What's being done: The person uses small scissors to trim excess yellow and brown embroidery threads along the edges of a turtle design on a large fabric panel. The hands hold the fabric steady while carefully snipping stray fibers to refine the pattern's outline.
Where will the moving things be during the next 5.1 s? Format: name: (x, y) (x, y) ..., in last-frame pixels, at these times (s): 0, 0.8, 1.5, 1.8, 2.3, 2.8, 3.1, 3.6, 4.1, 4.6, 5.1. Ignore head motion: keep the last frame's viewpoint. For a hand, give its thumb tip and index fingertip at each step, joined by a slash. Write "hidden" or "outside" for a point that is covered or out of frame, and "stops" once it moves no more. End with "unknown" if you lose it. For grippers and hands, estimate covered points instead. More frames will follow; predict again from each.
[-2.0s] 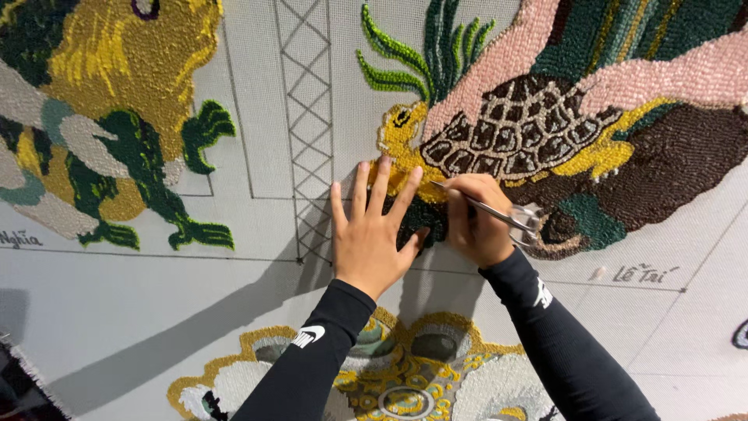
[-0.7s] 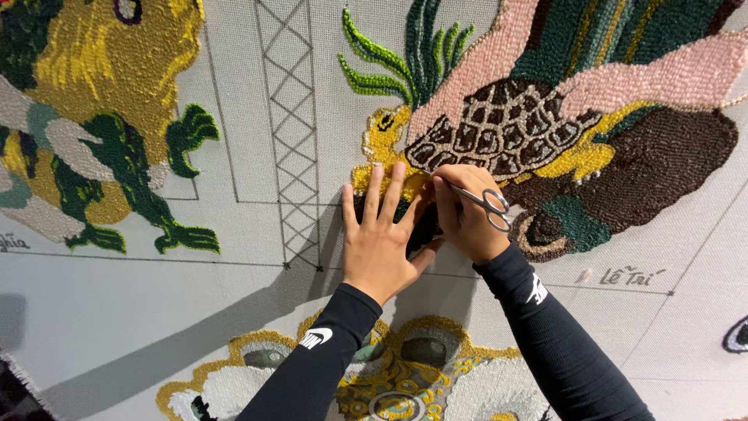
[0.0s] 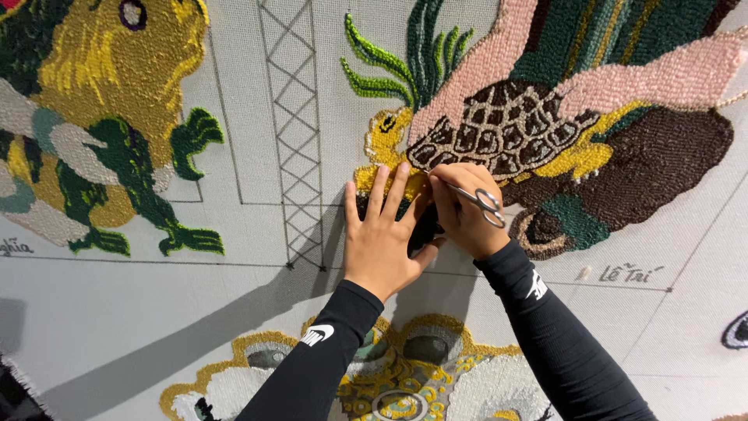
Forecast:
small silver scissors: (475, 200) (477, 205) (498, 202) (510, 214) (491, 232) (481, 234) (474, 232) (463, 230) stops
left hand: (432, 249)/(418, 196) (434, 243)/(425, 186) (440, 247)/(431, 183) (444, 259)/(443, 197) (447, 259)/(439, 202) (444, 269)/(437, 213) (445, 267)/(431, 217) (437, 266)/(428, 215) (435, 260)/(430, 213) stops
right hand: (435, 179)/(435, 173) (438, 184)/(438, 179) (455, 184)/(454, 178) (473, 204)/(472, 193) (456, 216)/(453, 206) (448, 220)/(446, 210) (441, 220)/(438, 208) (433, 214)/(429, 203) stops

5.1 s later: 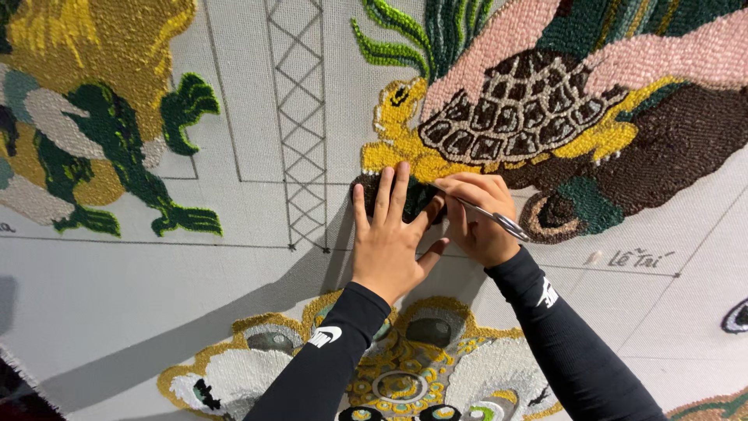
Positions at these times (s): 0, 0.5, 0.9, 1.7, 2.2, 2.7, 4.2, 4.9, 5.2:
small silver scissors: (484, 212) (482, 212) (479, 214) (479, 213) (483, 210) (488, 205) (484, 206) (477, 204) (468, 198)
left hand: (444, 239)/(442, 198) (442, 239)/(439, 199) (442, 239)/(438, 200) (442, 250)/(441, 195) (445, 245)/(440, 199) (447, 245)/(442, 199) (448, 244)/(440, 202) (444, 246)/(435, 206) (442, 248)/(432, 210)
right hand: (450, 193)/(447, 185) (448, 195)/(446, 185) (445, 194)/(444, 185) (443, 191)/(440, 179) (447, 190)/(444, 179) (449, 186)/(448, 178) (444, 184)/(444, 179) (440, 185)/(438, 177) (435, 183)/(432, 175)

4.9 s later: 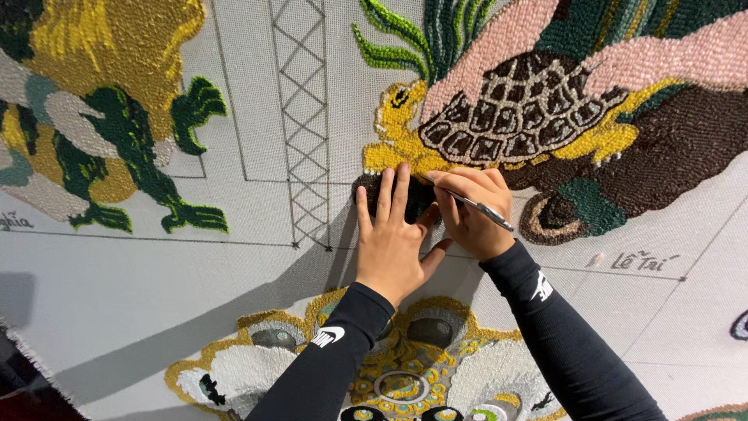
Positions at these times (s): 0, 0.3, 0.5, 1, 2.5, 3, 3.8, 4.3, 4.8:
left hand: (443, 246)/(435, 206) (441, 248)/(431, 210) (441, 246)/(434, 208) (442, 246)/(433, 206) (442, 246)/(438, 203) (440, 247)/(433, 213) (443, 242)/(430, 194) stops

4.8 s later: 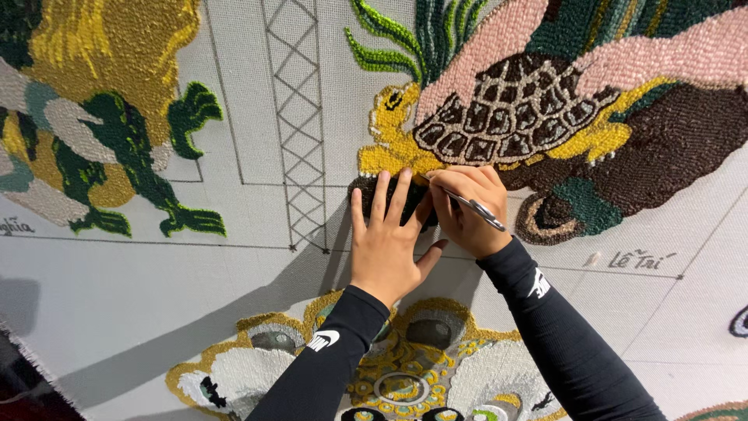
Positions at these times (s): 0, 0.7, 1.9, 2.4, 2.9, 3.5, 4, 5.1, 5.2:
small silver scissors: (469, 203) (478, 213) (477, 211) (471, 210) (471, 208) (476, 211) (470, 212) (503, 215) (500, 212)
left hand: (437, 244)/(426, 195) (445, 244)/(432, 192) (439, 251)/(428, 197) (441, 246)/(430, 193) (440, 249)/(426, 202) (443, 243)/(428, 196) (437, 251)/(416, 226) (445, 245)/(434, 184) (445, 246)/(436, 186)
right hand: (435, 185)/(435, 179) (446, 193)/(443, 189) (442, 189)/(441, 186) (435, 190)/(435, 183) (436, 187)/(436, 179) (439, 191)/(441, 188) (434, 191)/(434, 180) (465, 195)/(466, 189) (464, 192)/(465, 187)

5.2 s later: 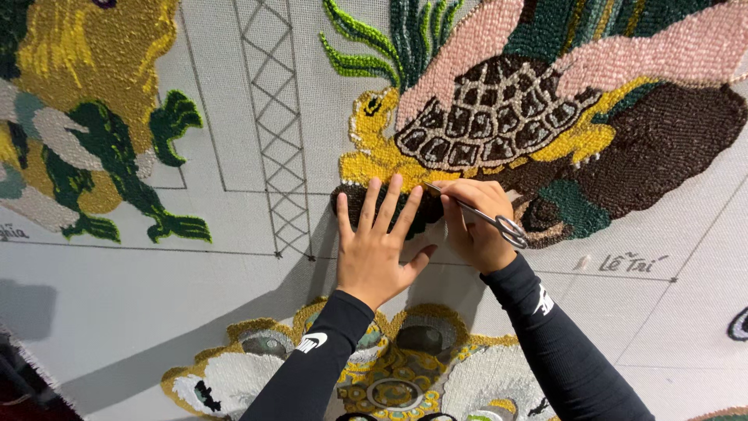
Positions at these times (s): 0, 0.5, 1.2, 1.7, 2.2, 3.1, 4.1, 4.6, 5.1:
small silver scissors: (482, 215) (480, 212) (465, 206) (467, 207) (489, 187) (544, 144) (536, 222) (540, 208) (552, 173)
left hand: (429, 249)/(418, 189) (431, 251)/(420, 194) (430, 248)/(417, 190) (427, 250)/(416, 192) (425, 249)/(410, 182) (410, 228)/(371, 182) (379, 317)/(377, 299) (392, 294)/(389, 283) (414, 198)/(411, 138)
right hand: (446, 194)/(445, 190) (440, 193)/(442, 189) (430, 186)/(432, 180) (434, 188)/(433, 183) (449, 179)/(447, 173) (531, 135)/(516, 137) (517, 216)/(509, 209) (511, 205)/(502, 197) (516, 171)/(504, 165)

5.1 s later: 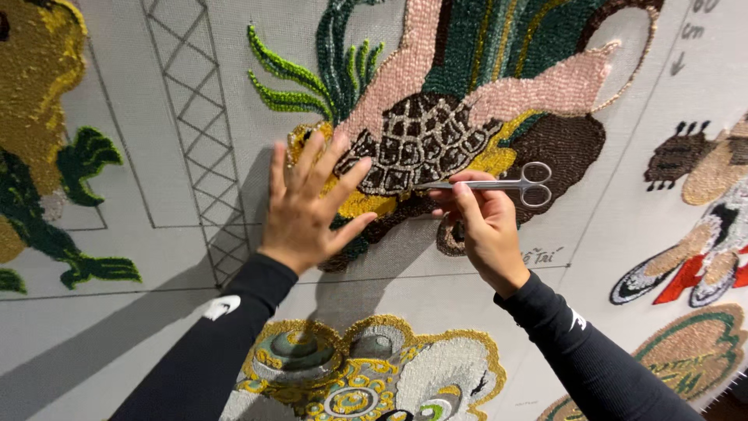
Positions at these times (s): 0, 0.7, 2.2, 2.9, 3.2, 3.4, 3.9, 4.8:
small silver scissors: (491, 185) (444, 231) (406, 218) (411, 213) (405, 216) (412, 215) (403, 215) (417, 216)
left hand: (374, 217)/(367, 162) (380, 205)/(365, 144) (371, 202)/(371, 149) (371, 202)/(370, 150) (369, 203)/(370, 148) (373, 202)/(369, 149) (370, 204)/(369, 150) (371, 194)/(368, 150)
right hand: (461, 185)/(450, 180) (406, 226)/(401, 212) (376, 203)/(372, 189) (377, 200)/(374, 186) (375, 199)/(372, 185) (377, 203)/(375, 189) (373, 199)/(369, 186) (386, 200)/(381, 186)

